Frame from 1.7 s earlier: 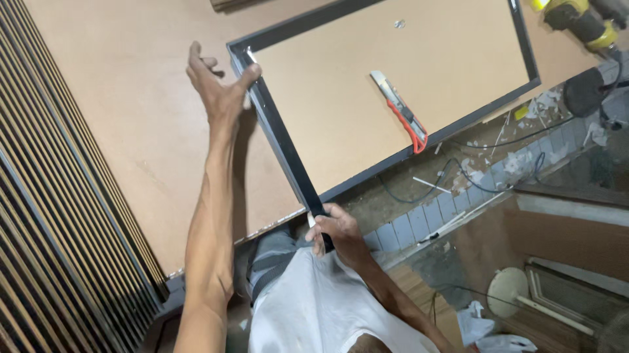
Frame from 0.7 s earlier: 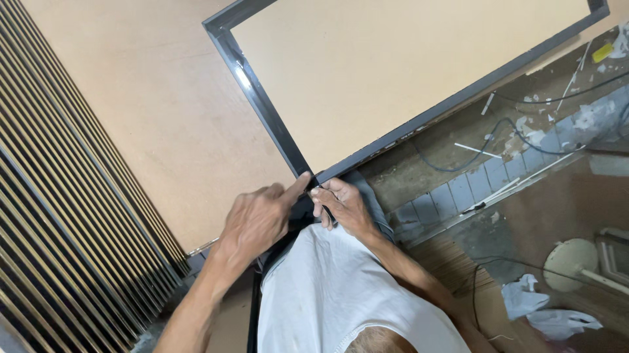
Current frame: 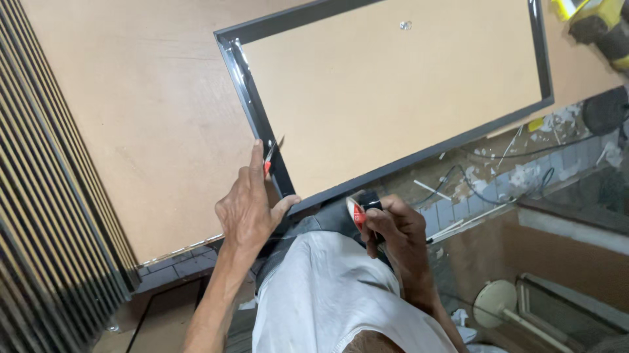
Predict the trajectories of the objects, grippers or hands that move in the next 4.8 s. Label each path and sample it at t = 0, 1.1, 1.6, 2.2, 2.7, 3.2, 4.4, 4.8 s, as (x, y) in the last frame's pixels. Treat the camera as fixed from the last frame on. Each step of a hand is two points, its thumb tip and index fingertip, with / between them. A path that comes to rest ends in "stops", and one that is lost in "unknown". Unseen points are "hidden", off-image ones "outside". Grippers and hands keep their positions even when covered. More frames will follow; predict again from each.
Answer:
red utility knife: (270, 162) (371, 63) (371, 63) (371, 63) (371, 63) (371, 63) (538, 109) (455, 120)
black tape roll: (366, 212) (449, 134) (414, 129) (542, 93) (518, 91) (496, 94) (492, 105) (493, 106)
left hand: (297, 202)/(256, 143) (282, 191)/(276, 194) (255, 186)/(232, 201) unknown
right hand: (374, 213)/(368, 216) (444, 139)/(410, 124) (418, 129)/(389, 113) (531, 99)/(533, 88) (505, 98)/(505, 91) (489, 98)/(487, 92) (485, 102)/(479, 106) (485, 104)/(481, 107)

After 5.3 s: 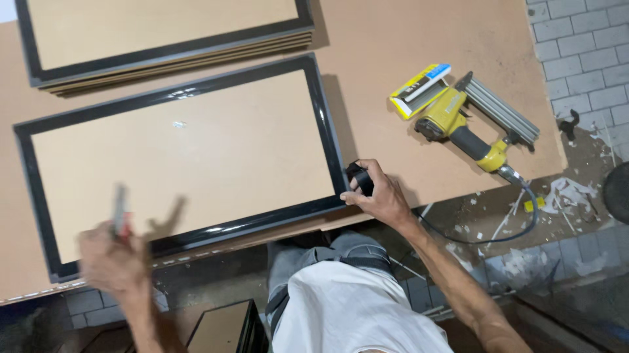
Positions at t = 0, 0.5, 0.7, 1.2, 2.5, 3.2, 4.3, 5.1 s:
red utility knife: (122, 224) (18, 185) outside (174, 176) (197, 197) (197, 197) (197, 197) (249, 150)
black tape roll: (360, 179) (370, 142) (348, 42) (305, 75) (235, 91) (363, 67) (348, 70) (334, 83)
black picture frame with tan backing: (187, 165) (191, 141) (178, 53) (182, 11) stops
left hand: (128, 221)/(121, 227) (38, 177)/(40, 194) (26, 76)/(22, 91) (199, 161)/(182, 143) (58, 131)/(39, 133) (82, 134)/(56, 124) (196, 211)/(191, 182) (317, 128)/(302, 88)
right hand: (346, 195)/(361, 165) (346, 152)/(368, 125) (329, 59)/(350, 30) (293, 84)/(298, 66) (234, 90)/(223, 64) (348, 76)/(355, 68) (338, 77)/(336, 76) (325, 82)/(325, 86)

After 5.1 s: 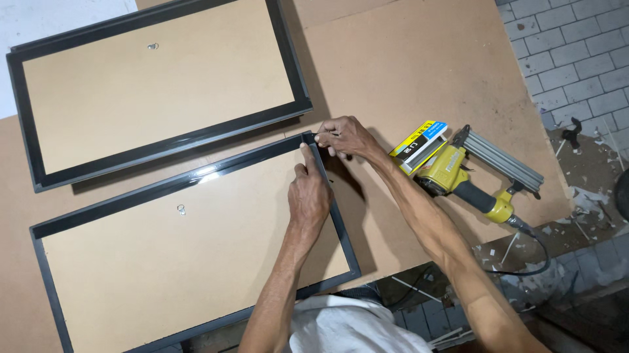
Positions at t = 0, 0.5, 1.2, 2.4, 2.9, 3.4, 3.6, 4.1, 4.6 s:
red utility knife: (250, 230) (280, 198) (255, 253) (255, 253) (255, 253) (291, 283) (304, 295) (302, 256) (209, 277)
black tape roll: (329, 137) (366, 162) (343, 236) (357, 302) (358, 300) (356, 293) (356, 293) (394, 291) (175, 320)
left hand: (316, 185)/(298, 149) (287, 196)/(282, 172) (312, 139)/(305, 133) (365, 285)/(342, 227) (277, 218)/(264, 187) (311, 303)/(343, 278) (289, 301)/(325, 279) (322, 279)/(312, 244) (156, 317)/(156, 304)
right hand: (320, 138)/(321, 141) (359, 154)/(356, 157) (337, 248)/(350, 219) (354, 286)/(361, 274) (358, 285)/(350, 283) (351, 281)/(347, 291) (349, 276)/(345, 287) (394, 296)/(388, 292) (166, 325)/(169, 308)

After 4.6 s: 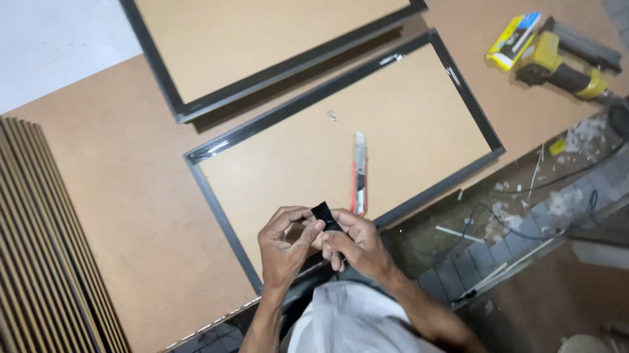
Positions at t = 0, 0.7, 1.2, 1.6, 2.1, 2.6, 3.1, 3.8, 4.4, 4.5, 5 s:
red utility knife: (360, 176) (360, 176) (360, 176) (360, 176) (360, 176) (360, 176) (284, 269) (241, 257) (358, 171) (354, 163) (372, 153)
black tape roll: (330, 227) (259, 257) (261, 258) (297, 309) (297, 297) (288, 295) (290, 290) (309, 313) (421, 176) (427, 166) (407, 173)
left hand: (319, 222)/(313, 213) (212, 163)/(208, 159) (216, 157)/(184, 137) (216, 152)/(200, 136) (294, 289)/(271, 248) (358, 166)/(324, 144) (275, 279)/(285, 251) (280, 281)/(228, 236) (357, 169)/(344, 157) (358, 162)/(345, 153) (357, 168)/(361, 162)
right hand: (327, 231)/(317, 222) (251, 259)/(264, 221) (253, 259)/(265, 222) (299, 317)/(304, 304) (290, 290)/(296, 276) (281, 285)/(281, 288) (285, 282)/(285, 291) (308, 318)/(311, 324) (427, 175)/(423, 177) (433, 161)/(428, 166) (410, 173)/(404, 177)

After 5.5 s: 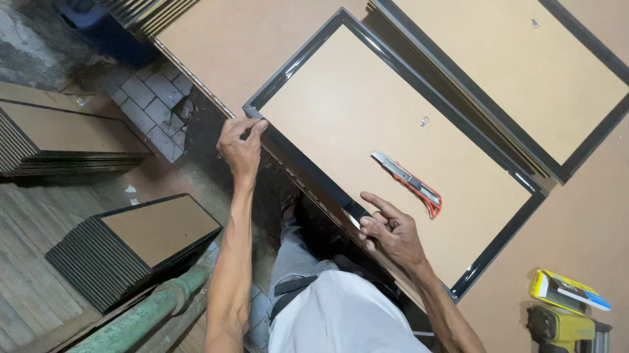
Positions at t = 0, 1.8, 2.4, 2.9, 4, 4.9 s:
red utility knife: (409, 183) (409, 183) (409, 183) (412, 185) hidden (296, 9)
black tape roll: (361, 218) (458, 313) (462, 320) (454, 315) (478, 328) (552, 271)
black picture frame with tan backing: (396, 154) (396, 154) (396, 154) (396, 154) (396, 154) (427, 100)
left hand: (262, 122)/(257, 120) (291, 154)/(277, 118) (346, 205)/(336, 169) (412, 185)/(402, 177) (383, 298)/(413, 274) (306, 8)/(295, 22)
right hand: (363, 219)/(361, 193) (448, 305)/(450, 301) (445, 314)/(451, 306) (444, 308)/(438, 305) (459, 319)/(479, 312) (524, 254)/(548, 264)

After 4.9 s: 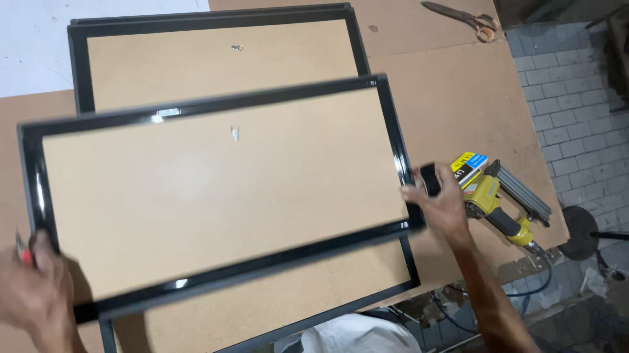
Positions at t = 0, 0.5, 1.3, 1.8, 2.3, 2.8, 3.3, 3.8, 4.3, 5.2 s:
red utility knife: (26, 257) (155, 212) (282, 289) (282, 289) (282, 289) (282, 289) (282, 289) (282, 289) (313, 236) (328, 219)
black tape roll: (429, 180) (411, 119) (331, 197) (304, 171) (418, 149) (393, 163) (390, 165) (393, 156) (379, 159) (405, 194)
black picture frame with tan backing: (226, 194) (234, 77) stops
left hand: (36, 237)/(46, 254) (181, 191)/(172, 156) (99, 239)/(100, 239) (85, 223)/(78, 224) (121, 250)/(98, 241) (184, 211)/(149, 187) (374, 166)/(374, 136) (165, 214)/(134, 180) (315, 249)/(304, 227) (335, 212)/(337, 188)
right hand: (405, 191)/(422, 175) (398, 123)/(403, 119) (322, 205)/(304, 173) (304, 176)/(289, 151) (405, 154)/(404, 146) (385, 165)/(384, 161) (379, 167)/(383, 159) (384, 161)/(382, 158) (371, 161)/(374, 167) (397, 192)/(391, 193)

